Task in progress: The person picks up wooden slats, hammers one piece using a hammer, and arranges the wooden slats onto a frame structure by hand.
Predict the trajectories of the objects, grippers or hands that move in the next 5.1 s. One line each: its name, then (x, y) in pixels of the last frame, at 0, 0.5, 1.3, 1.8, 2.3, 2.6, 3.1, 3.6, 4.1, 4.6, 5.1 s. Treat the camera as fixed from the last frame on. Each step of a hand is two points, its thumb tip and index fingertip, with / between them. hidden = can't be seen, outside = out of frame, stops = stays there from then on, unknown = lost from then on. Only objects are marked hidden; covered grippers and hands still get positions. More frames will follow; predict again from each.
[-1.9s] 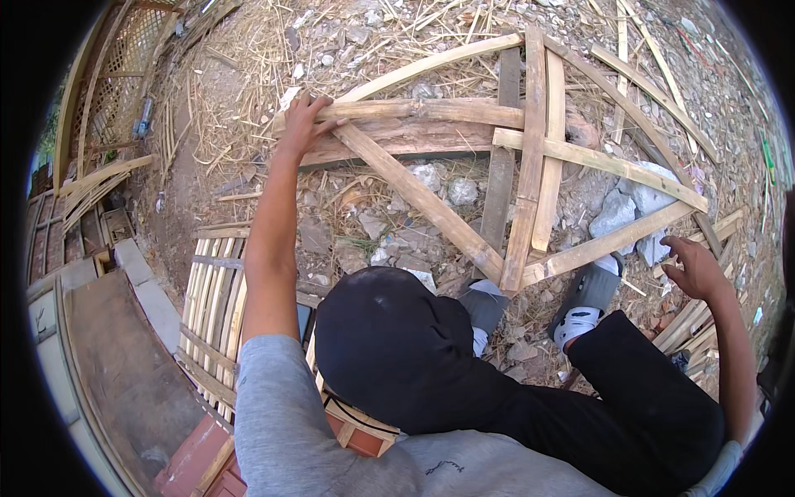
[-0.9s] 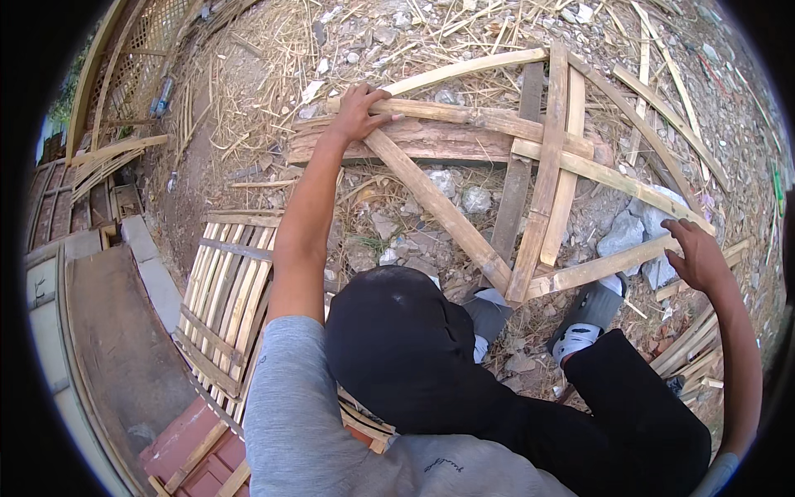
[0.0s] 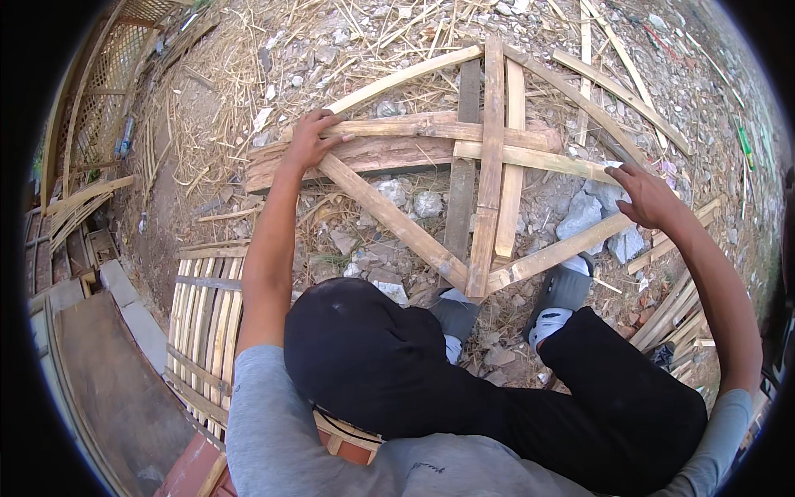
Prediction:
left hand: (344, 138)/(340, 119) (344, 134)/(340, 122) (329, 124)/(282, 113) (302, 123)/(272, 123) (305, 123)/(276, 123) (307, 123)/(283, 122) (308, 119)/(296, 114) (310, 117)/(297, 115) (326, 121)/(298, 116) (319, 122)/(295, 115) (312, 120)/(295, 115)
right hand: (624, 205)/(613, 172) (603, 200)/(593, 160) (689, 204)/(688, 210) (663, 188)/(666, 192) (664, 189)/(669, 192) (664, 189)/(668, 191) (666, 190)/(669, 190) (666, 191)/(668, 190) (667, 191)/(668, 190) (667, 190)/(657, 192) (666, 190)/(654, 195)

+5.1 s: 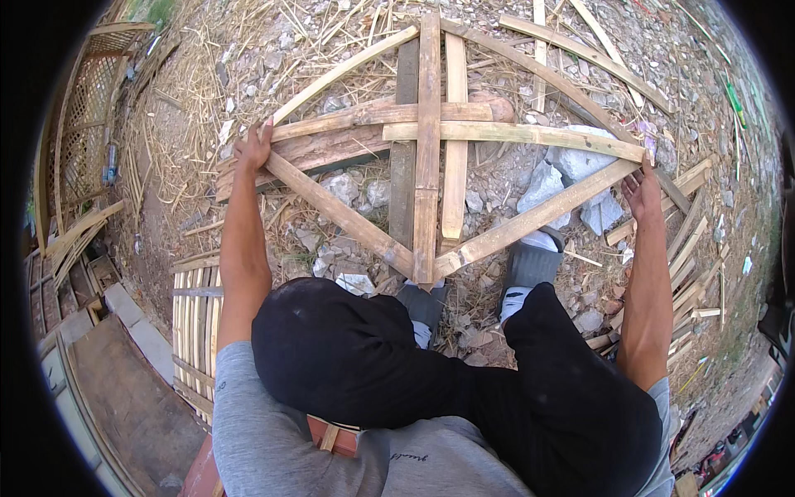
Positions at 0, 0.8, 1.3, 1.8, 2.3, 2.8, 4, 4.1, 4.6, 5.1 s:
brown and grey wooden slat: (379, 116) (378, 115) (379, 115) (380, 115) (381, 114) (379, 115) (375, 117) (374, 118) (375, 115) (353, 117)
pale yellow wooden slat: (517, 133) (516, 132) (516, 132) (516, 134) (517, 134) hidden (526, 136) (525, 136) (526, 136) (557, 142)

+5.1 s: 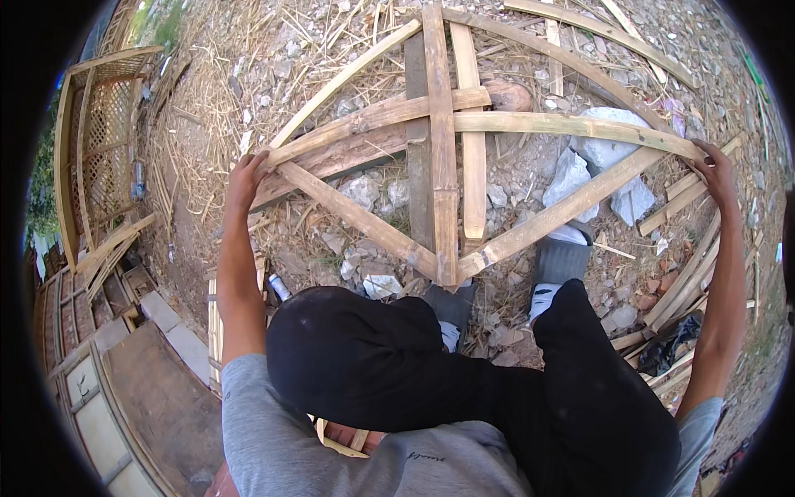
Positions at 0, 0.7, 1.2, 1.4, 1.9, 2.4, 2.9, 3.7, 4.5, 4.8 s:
brown and grey wooden slat: (370, 118) (313, 131) (288, 142) (285, 145) (277, 148) (296, 146) (296, 140) (289, 139) (289, 132) (296, 131)
pale yellow wooden slat: (581, 127) (580, 126) (590, 125) (598, 134) (586, 123) (558, 136) (557, 135) (556, 134) (587, 125) (568, 121)
left hand: (268, 170)/(266, 152) (232, 211)/(229, 198) (211, 226)/(210, 221) (206, 225)/(207, 226) (197, 213)/(199, 227) (204, 209)/(203, 225) (207, 210)/(207, 227) (218, 235)/(221, 247) stops
right hand: (694, 164)/(694, 141) (688, 158)/(685, 122) (705, 160)/(700, 132) (710, 177)/(703, 151) (697, 161)/(701, 159) (667, 146)/(672, 154) (667, 139)/(676, 154) (665, 139)/(674, 149) (695, 164)/(694, 145) (674, 145)/(667, 124)

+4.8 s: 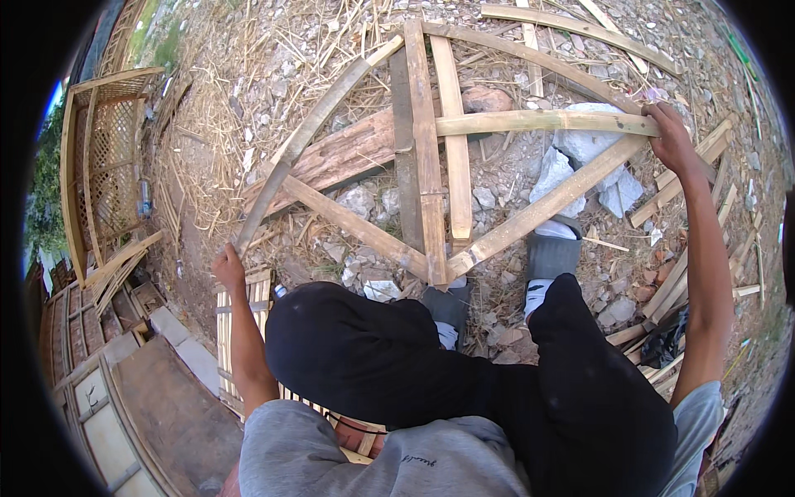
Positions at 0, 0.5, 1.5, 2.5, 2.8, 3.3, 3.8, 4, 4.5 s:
brown and grey wooden slat: (294, 147) (300, 149) (321, 143) (345, 128) (343, 136) (330, 150) (345, 137) (350, 137) (352, 135)
pale yellow wooden slat: (549, 119) (528, 115) (519, 111) (537, 110) (532, 124) (537, 124) (532, 124) stops
left hand: (227, 243)/(231, 257) (232, 240)/(239, 257) (239, 224)/(241, 249) (250, 206)/(252, 231) (251, 193)/(247, 216) (228, 212)/(228, 229) (253, 162)/(248, 168) (262, 157)/(256, 163) (262, 151)/(261, 156)
right hand: (657, 132)/(648, 111) (637, 132)/(630, 110) (634, 99)/(616, 71) (513, 131)/(519, 102) (509, 142)/(510, 118) (511, 143)/(511, 117) (513, 143)/(512, 116) stops

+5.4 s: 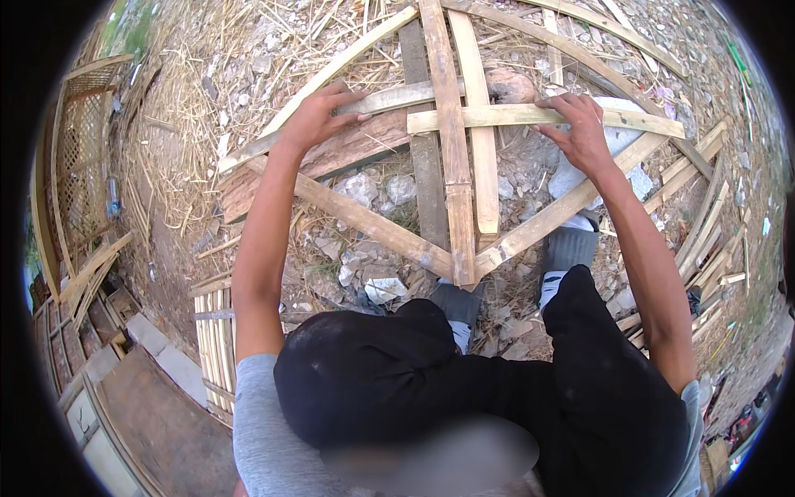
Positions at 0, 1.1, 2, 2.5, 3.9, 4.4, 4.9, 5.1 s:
brown and grey wooden slat: (350, 109) (356, 115) (364, 112) (359, 109) (363, 110) (359, 113) (364, 115) (371, 112)
pale yellow wooden slat: (549, 116) (544, 111) (549, 113) (546, 110) (542, 112) (531, 110) (538, 107) (540, 107)
left hand: (358, 118)/(364, 92) (380, 118)/(388, 97) (392, 116)/(393, 94) (389, 116)/(390, 95) (390, 114)/(395, 94) (395, 115)/(400, 96) (408, 114)/(411, 94) (417, 113)/(419, 92)
right hand: (540, 129)/(542, 106) (535, 128)/(536, 104) (533, 128)/(536, 108) (526, 129)/(528, 107) (517, 132)/(518, 108) (664, 115)/(673, 117) (667, 114)/(666, 114) (669, 115)/(666, 115)

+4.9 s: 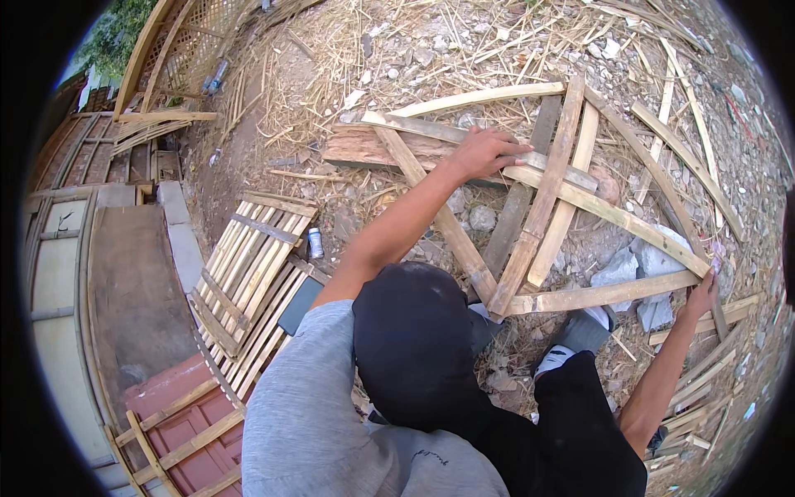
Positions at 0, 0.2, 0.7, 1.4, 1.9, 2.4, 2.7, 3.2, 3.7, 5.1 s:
brown and grey wooden slat: (482, 145) (488, 146) (490, 145) (489, 145) (490, 145) (497, 148) (502, 148) (520, 156) (511, 154) (520, 155)
left hand: (519, 164)/(529, 150) (526, 167)/(536, 152) (527, 167)/(533, 152) (522, 163)/(528, 150) (524, 163)/(530, 150) (509, 151)/(516, 133) (480, 157)/(493, 135) (497, 160)/(513, 147) (416, 115)/(388, 98) (409, 120)/(358, 115)
right hand: (711, 268)/(711, 269) (713, 269)/(711, 270) (711, 269)/(709, 270) (709, 268)/(707, 270) (709, 269)/(709, 270) (709, 269)/(707, 269) (709, 269)/(708, 269) (709, 269)/(707, 267) (708, 270)/(703, 265) (715, 284)/(710, 273)

